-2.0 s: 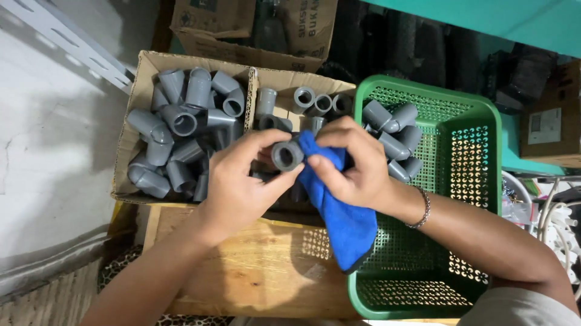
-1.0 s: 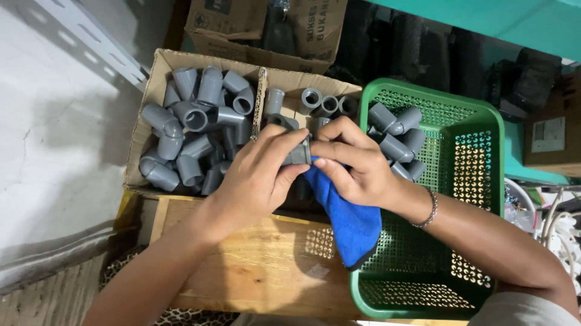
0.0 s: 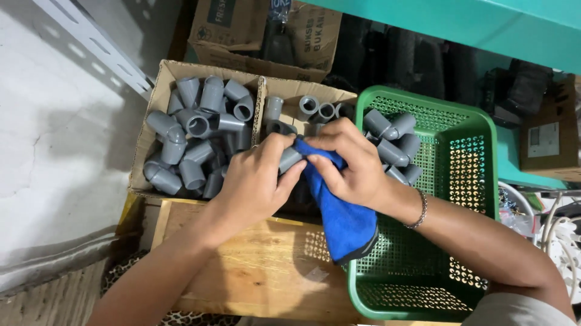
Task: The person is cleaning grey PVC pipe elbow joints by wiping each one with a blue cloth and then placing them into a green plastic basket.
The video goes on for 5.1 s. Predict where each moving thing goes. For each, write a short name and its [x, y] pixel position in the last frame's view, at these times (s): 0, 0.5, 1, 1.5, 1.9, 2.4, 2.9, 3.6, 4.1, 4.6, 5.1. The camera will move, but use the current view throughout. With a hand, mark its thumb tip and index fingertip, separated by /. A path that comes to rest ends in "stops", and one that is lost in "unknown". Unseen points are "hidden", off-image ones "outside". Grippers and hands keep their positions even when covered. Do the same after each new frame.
grey PVC pipe fitting: [290, 158] [296, 157] [293, 151] [297, 151] [304, 161] [302, 155] [296, 149] [293, 148] [294, 146] [297, 147] [297, 154]
blue cloth: [341, 208] [342, 207] [343, 213] [343, 216] [344, 205] [343, 206] [343, 212] [344, 220] [342, 218] [342, 212] [342, 209]
left hand: [301, 163]/[293, 141] [300, 168]/[298, 144] [298, 164]/[296, 130] [298, 172]/[304, 128] [315, 190]/[304, 136] [315, 173]/[311, 122] [295, 169]/[300, 130] [283, 165]/[298, 129] [290, 161]/[301, 124] [297, 164]/[304, 123] [298, 164]/[308, 132]
right hand: [310, 154]/[306, 139] [320, 154]/[324, 144] [315, 163]/[315, 153] [309, 171]/[310, 164] [325, 148]/[328, 136] [322, 153]/[323, 144] [314, 167]/[313, 155] [305, 183]/[302, 172] [305, 174]/[306, 165] [313, 166]/[311, 152] [316, 156]/[324, 150]

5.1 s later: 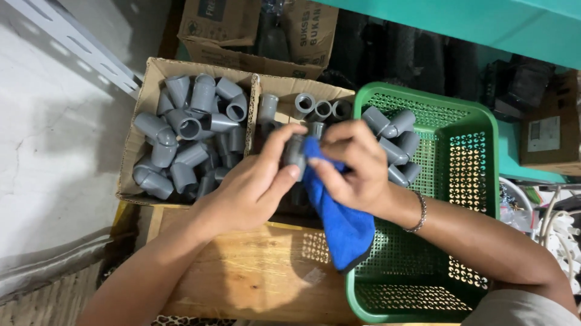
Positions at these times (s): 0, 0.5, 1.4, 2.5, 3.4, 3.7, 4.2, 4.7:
blue cloth: [341, 214] [342, 212] [344, 223] stops
left hand: [296, 167]/[305, 133] [296, 168]/[305, 134] [291, 167]/[301, 131] [289, 158]/[293, 129] [286, 162]/[295, 125] [288, 166]/[297, 130] [289, 164]/[294, 125] [287, 164]/[293, 126]
right hand: [314, 159]/[322, 152] [319, 153]/[330, 149] [308, 179]/[308, 167] [305, 178]/[311, 166] [306, 185]/[306, 170] [306, 186]/[305, 173] [304, 180]/[306, 169] [307, 173]/[303, 159]

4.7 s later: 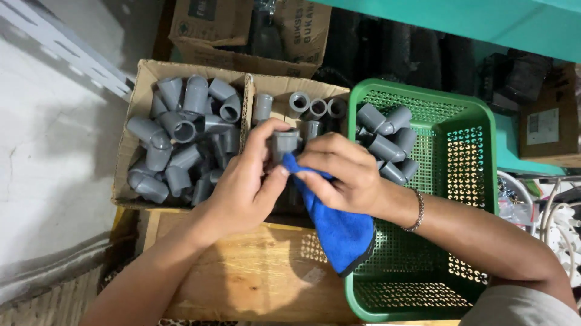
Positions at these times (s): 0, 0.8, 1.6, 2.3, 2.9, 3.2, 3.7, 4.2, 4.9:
grey PVC pipe fitting: [285, 147] [281, 147] [283, 146] [290, 156] [290, 162] [287, 162] [290, 163] [291, 163] [288, 158]
left hand: [282, 165]/[287, 127] [279, 165]/[286, 125] [291, 167]/[286, 126] [290, 165]/[293, 129] [285, 170]/[298, 135] [284, 174]/[295, 137] [289, 177]/[299, 140] [292, 174]/[301, 138] [290, 179]/[300, 140]
right hand: [302, 174]/[298, 159] [302, 183]/[297, 166] [304, 176]/[306, 163] [315, 147]/[316, 136] [310, 157]/[309, 150] [307, 163]/[303, 155] [312, 159]/[307, 155] [311, 158]/[307, 153] [301, 169]/[300, 168]

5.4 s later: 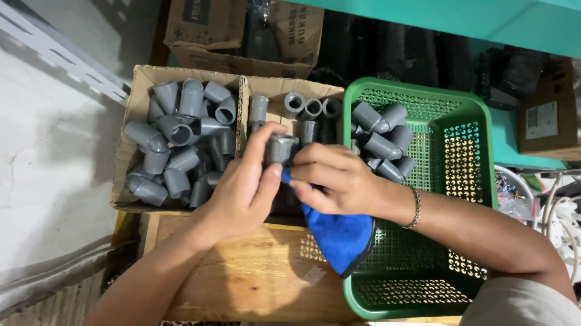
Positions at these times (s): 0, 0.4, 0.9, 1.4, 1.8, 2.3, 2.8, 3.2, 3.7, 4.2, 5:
grey PVC pipe fitting: [281, 152] [287, 162] [286, 161] [286, 161] [288, 163] [283, 151] [287, 160] [286, 148] [286, 157] [288, 160] [288, 164]
blue cloth: [339, 227] [336, 217] [337, 216] [338, 218] [337, 212] [340, 227] [338, 216] [340, 226] [339, 218] stops
left hand: [277, 171]/[287, 127] [287, 177]/[296, 137] [284, 175]/[295, 135] [286, 178]/[298, 138] [280, 174]/[293, 132] [278, 171]/[289, 124] [286, 180]/[292, 125] [288, 175]/[284, 119] [284, 169]/[296, 130] [282, 169]/[298, 132] [283, 174]/[302, 140]
right hand: [293, 178]/[293, 182] [307, 155]/[306, 152] [304, 155]/[303, 152] [305, 160]/[303, 156] [312, 143]/[316, 139] [291, 176]/[294, 174] [307, 151]/[307, 147] [294, 173]/[294, 168] [301, 162]/[300, 155] [303, 162]/[302, 156] [308, 166]/[307, 158]

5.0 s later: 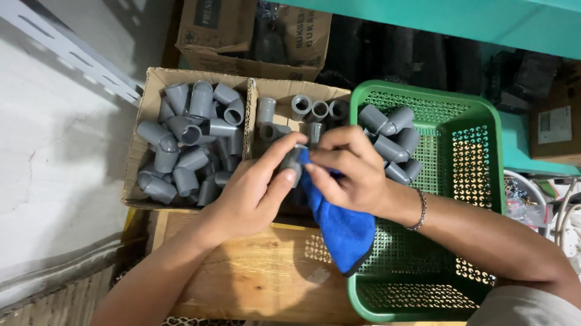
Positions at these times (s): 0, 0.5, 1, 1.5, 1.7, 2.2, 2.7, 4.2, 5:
grey PVC pipe fitting: [291, 164] [285, 150] [283, 149] [289, 159] [289, 161] [288, 153] [291, 160] [287, 155] [287, 156]
left hand: [286, 174]/[305, 139] [277, 157]/[293, 116] [275, 162]/[289, 119] [282, 169]/[299, 132] [282, 171]/[298, 135] [279, 167]/[297, 132] [298, 179]/[299, 134] [285, 164]/[283, 128] [283, 164]/[284, 131]
right hand: [311, 166]/[310, 158] [297, 181]/[296, 182] [297, 179]/[292, 177] [308, 169]/[305, 162] [308, 157]/[305, 151] [300, 180]/[295, 178] [310, 156]/[310, 146] [307, 154]/[311, 146] [304, 156]/[305, 149]

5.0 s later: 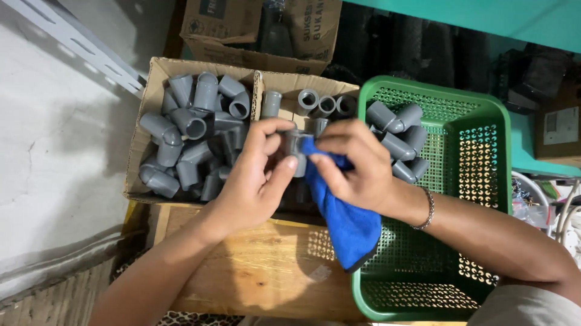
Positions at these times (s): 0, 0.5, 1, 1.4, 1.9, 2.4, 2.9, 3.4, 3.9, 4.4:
blue cloth: [346, 214] [350, 223] [352, 220] [348, 216] [352, 225] [351, 223] [350, 217] [349, 217] [351, 227] [348, 215]
left hand: [291, 160]/[293, 126] [291, 155]/[295, 124] [284, 152]/[290, 121] [292, 164]/[298, 132] [289, 160]/[297, 127] [279, 150]/[284, 118] [288, 160]/[295, 129] [293, 162]/[303, 134] [279, 150]/[287, 118] [295, 163]/[304, 134]
right hand: [314, 152]/[314, 145] [307, 167]/[304, 164] [306, 167]/[306, 163] [315, 158]/[312, 151] [308, 177]/[305, 174] [305, 169]/[304, 165] [313, 157]/[312, 152] [310, 158]/[312, 154] [302, 175]/[300, 174] [314, 156]/[313, 150]

